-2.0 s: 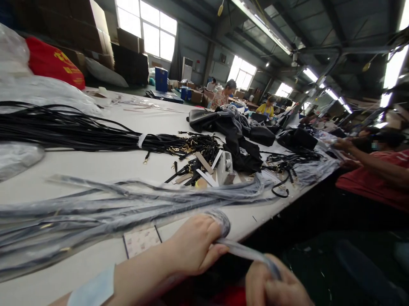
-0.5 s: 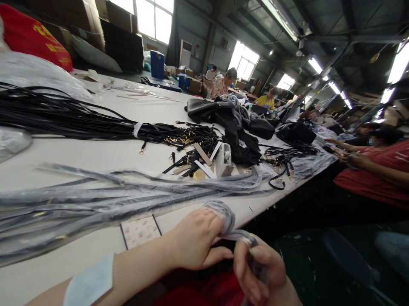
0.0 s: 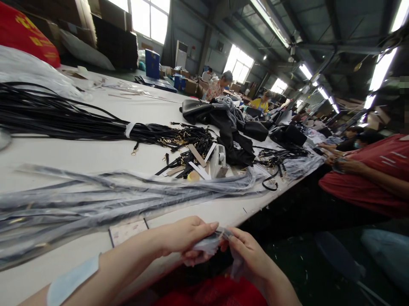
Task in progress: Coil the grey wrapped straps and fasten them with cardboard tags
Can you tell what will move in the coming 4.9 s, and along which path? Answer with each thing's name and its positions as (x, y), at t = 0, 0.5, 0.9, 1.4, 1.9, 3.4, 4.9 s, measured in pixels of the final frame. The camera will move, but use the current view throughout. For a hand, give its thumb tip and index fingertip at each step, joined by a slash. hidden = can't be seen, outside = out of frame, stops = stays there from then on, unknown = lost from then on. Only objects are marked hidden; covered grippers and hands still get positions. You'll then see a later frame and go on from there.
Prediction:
grey plastic-wrapped strap: (210, 243) (198, 230) (200, 220) (201, 201) (212, 222) (209, 235) (200, 280)
left hand: (221, 222)/(210, 260) (208, 201)/(201, 236) (202, 190)/(202, 225) (204, 194)/(213, 202) (221, 238)/(211, 242) (215, 218)/(220, 215) (223, 271)/(207, 271)
right hand: (229, 238)/(220, 243) (230, 228)/(229, 245) (215, 243)/(217, 251) (190, 266)/(167, 305) (256, 222)/(227, 248) (222, 229)/(214, 228) (217, 246)/(213, 246)

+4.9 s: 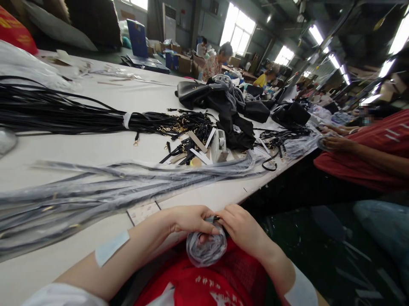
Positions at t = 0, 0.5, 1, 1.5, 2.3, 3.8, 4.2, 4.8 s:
grey plastic-wrapped strap: (206, 244) (209, 234) (214, 234) (219, 229) (208, 235) hidden hidden hidden
single cardboard tag: hidden hidden hidden hidden hidden (196, 144) (194, 142) (197, 164)
small stack of cardboard tags: (197, 141) (197, 141) (197, 141) (197, 141) (197, 141) (195, 144) (194, 141) (196, 164)
left hand: (224, 236)/(212, 237) (227, 218)/(222, 224) (218, 229)/(220, 229) (220, 217)/(221, 228) (216, 211)/(221, 217) unknown
right hand: (220, 219)/(216, 220) (223, 220)/(215, 223) (220, 225)/(209, 227) (228, 222)/(216, 217) (212, 228)/(207, 230) (200, 159)/(203, 158) (200, 153)/(203, 151) (205, 165)/(201, 165)

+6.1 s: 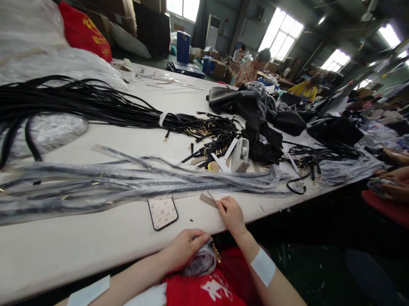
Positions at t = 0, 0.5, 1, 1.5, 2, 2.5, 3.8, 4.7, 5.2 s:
grey plastic-wrapped strap: (201, 259) (199, 260) (202, 266) (203, 270) (211, 277) (215, 277) (205, 268) (215, 275) (219, 271)
single cardboard tag: (212, 199) (202, 250) (207, 252) (212, 255) (217, 257) (219, 253) (211, 228) (216, 252) (223, 250)
left hand: (212, 237)/(212, 246) (211, 231)/(207, 247) (215, 239)/(208, 253) (221, 244)/(217, 257) (222, 250)/(216, 266) (222, 255)/(215, 271) (217, 244)/(216, 253) (222, 254)/(212, 267) (226, 247)/(231, 250)
right hand: (219, 201)/(216, 203) (214, 255)/(216, 256) (218, 283)/(218, 285) (214, 269)/(215, 263) (223, 250)/(228, 261) (216, 245)/(216, 256) (213, 275)/(210, 276) (218, 236)/(220, 248) (229, 231)/(226, 243)

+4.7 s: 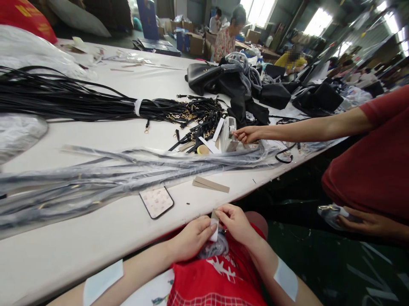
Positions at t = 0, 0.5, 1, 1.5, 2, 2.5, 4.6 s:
grey plastic-wrapped strap: (215, 245) (218, 241) (219, 242) (218, 244) (221, 243) (217, 240) (213, 198)
single cardboard tag: (214, 226) (220, 223) (221, 224) (220, 230) (222, 232) (221, 227) (210, 195)
left hand: (220, 226)/(212, 239) (222, 219)/(227, 221) (221, 235)/(218, 204) (221, 229)/(217, 216) (223, 230)/(222, 221) (226, 232)/(221, 238) (212, 187)/(217, 190)
right hand: (215, 212)/(217, 222) (224, 206)/(222, 216) (223, 210)/(223, 221) (222, 217)/(221, 225) (220, 222)/(224, 230) (224, 222)/(223, 227) (231, 147)/(231, 154)

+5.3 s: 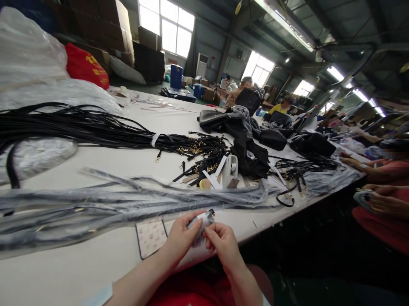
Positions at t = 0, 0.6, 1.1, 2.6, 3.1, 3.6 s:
grey plastic-wrapped strap: (204, 226) (213, 222) (227, 237) (223, 223) hidden hidden
single cardboard tag: (203, 222) (214, 225) (225, 244) (221, 214) hidden hidden
left hand: (205, 219)/(207, 213) (213, 234)/(219, 218) (225, 256)/(236, 239) (208, 236)/(205, 220) unknown
right hand: (204, 226)/(205, 237) (208, 228)/(206, 234) (219, 230)/(222, 242) (228, 215)/(227, 218) (241, 192)/(240, 195) (243, 223)/(241, 223)

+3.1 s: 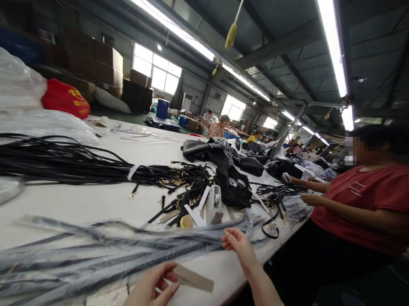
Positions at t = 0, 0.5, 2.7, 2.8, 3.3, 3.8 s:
right hand: (226, 231)/(225, 233) (230, 270)/(229, 272) outside outside outside outside

